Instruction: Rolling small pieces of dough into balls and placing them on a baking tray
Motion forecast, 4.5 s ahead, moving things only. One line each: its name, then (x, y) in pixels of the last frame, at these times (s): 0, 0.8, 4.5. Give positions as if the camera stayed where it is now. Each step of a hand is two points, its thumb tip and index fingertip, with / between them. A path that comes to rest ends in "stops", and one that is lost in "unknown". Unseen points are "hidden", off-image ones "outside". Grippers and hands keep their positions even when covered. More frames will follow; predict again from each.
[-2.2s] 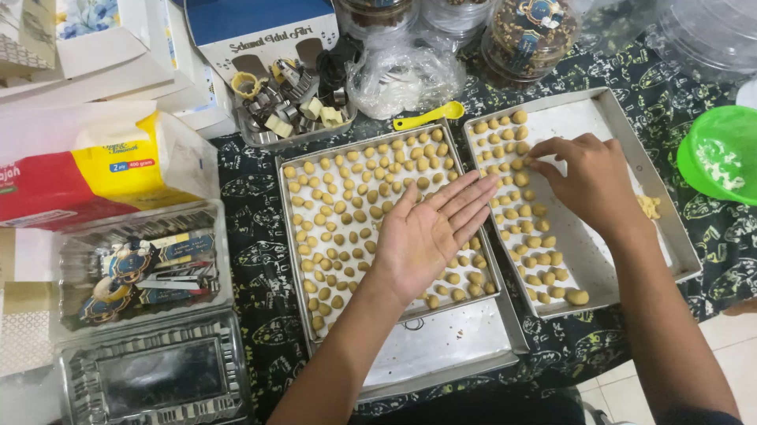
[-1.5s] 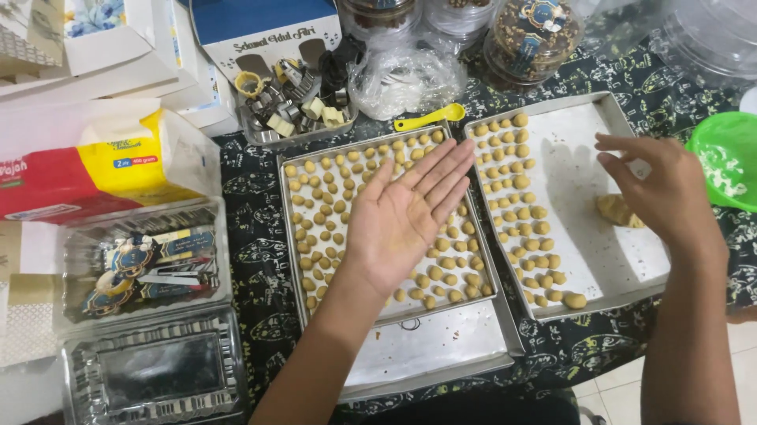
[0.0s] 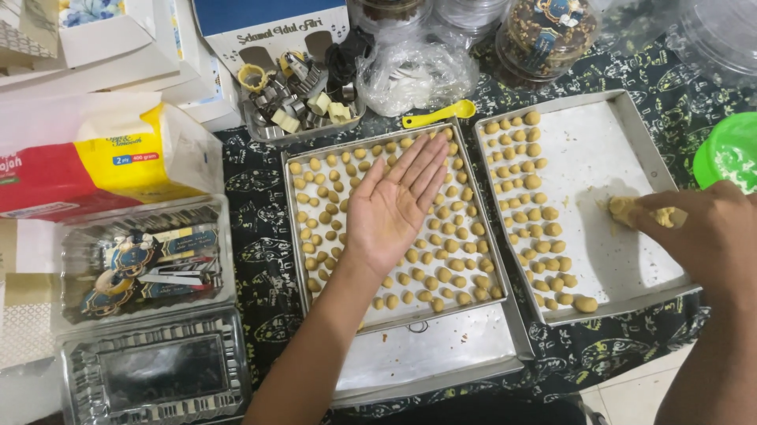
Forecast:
small yellow dough ball: hidden (583, 192) (400, 212)
left hand: (382, 156)/(429, 138) (398, 159)/(447, 148) (389, 164)/(434, 148)
right hand: (635, 213)/(645, 205) (588, 198)/(589, 183) (718, 159)/(725, 157)

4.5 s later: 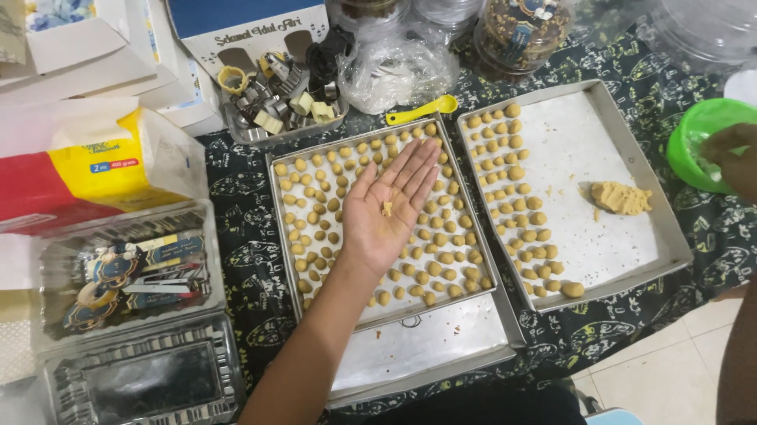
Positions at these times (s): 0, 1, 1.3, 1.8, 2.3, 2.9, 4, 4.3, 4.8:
left hand: (373, 160)/(419, 142) (372, 157)/(421, 142) (370, 153)/(424, 140) (374, 155)/(429, 141) (376, 156)/(431, 143) (376, 154)/(430, 142) (388, 160)/(428, 141) (376, 157)/(428, 142) (385, 162)/(419, 160)

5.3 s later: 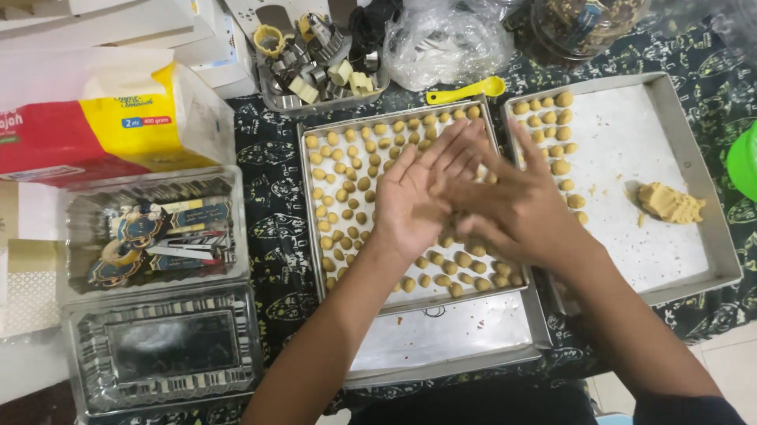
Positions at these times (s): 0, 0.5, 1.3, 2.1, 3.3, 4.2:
small yellow dough ball: hidden hidden (441, 177) (428, 200) (428, 193) (432, 198)
left hand: (412, 143)/(463, 128) (419, 141)/(477, 134) (422, 145)/(471, 143) (410, 142)/(466, 132) stops
right hand: (449, 225)/(429, 204) (438, 259)/(415, 208) (439, 237)/(428, 173) (451, 256)/(421, 217) (447, 239)/(422, 206) (448, 238)/(419, 203)

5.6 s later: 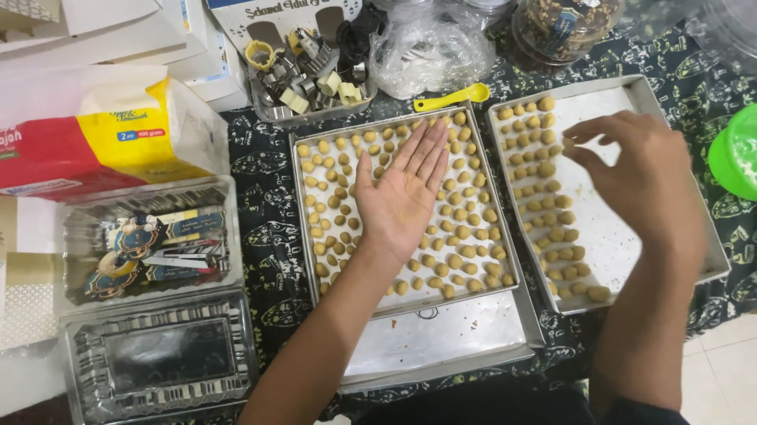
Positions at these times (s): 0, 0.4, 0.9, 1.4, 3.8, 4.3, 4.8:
small yellow dough ball: (568, 143) (582, 171) (571, 166) (563, 168) stops
right hand: (564, 148)/(567, 138) (581, 174)/(585, 168) (572, 171)/(571, 161) (571, 175)/(569, 168) unknown

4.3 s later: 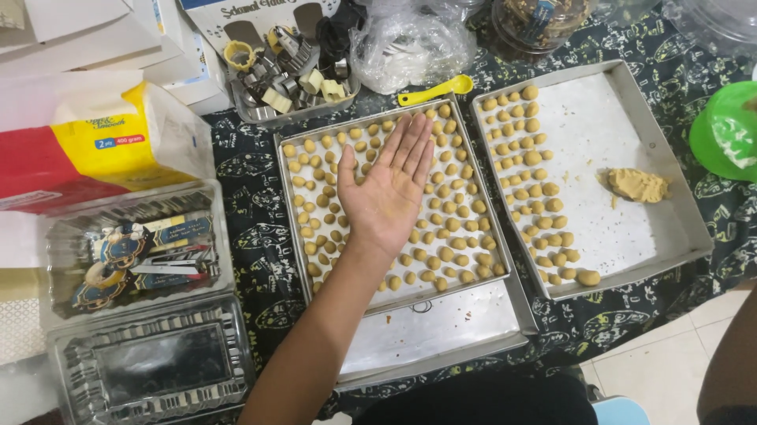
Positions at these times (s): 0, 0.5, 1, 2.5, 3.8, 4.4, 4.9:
small yellow dough ball: hidden (705, 103) (423, 178) (408, 165) hidden hidden hidden
left hand: (347, 147)/(406, 119) (349, 142)/(410, 118) (344, 146)/(409, 119) (363, 141)/(430, 126) (360, 139)/(425, 141) (365, 144)/(434, 141) (365, 142)/(429, 137)

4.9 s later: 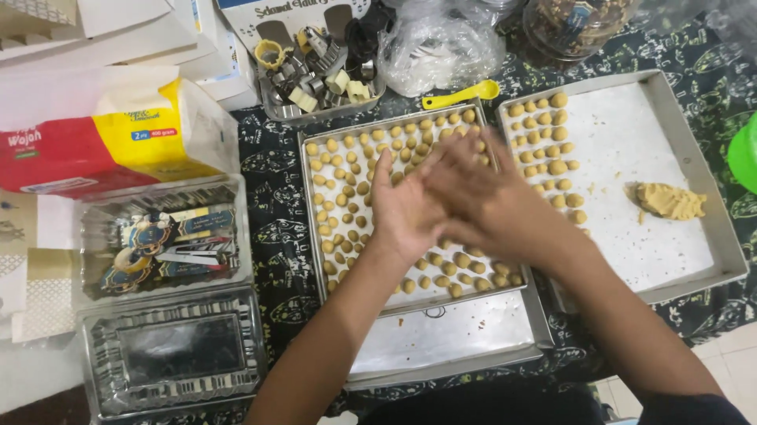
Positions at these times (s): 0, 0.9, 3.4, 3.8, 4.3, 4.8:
small yellow dough ball: hidden (441, 196) (575, 187) stops
left hand: (389, 145)/(452, 143) (385, 146)/(455, 137) (383, 146)/(460, 137) (381, 144)/(459, 135) (381, 142)/(461, 132) (380, 139)/(460, 128)
right hand: (426, 232)/(416, 180) (446, 210)/(441, 189) (752, 151)/outside (754, 141)/outside (710, 169)/(705, 170) (642, 200)/(643, 189)

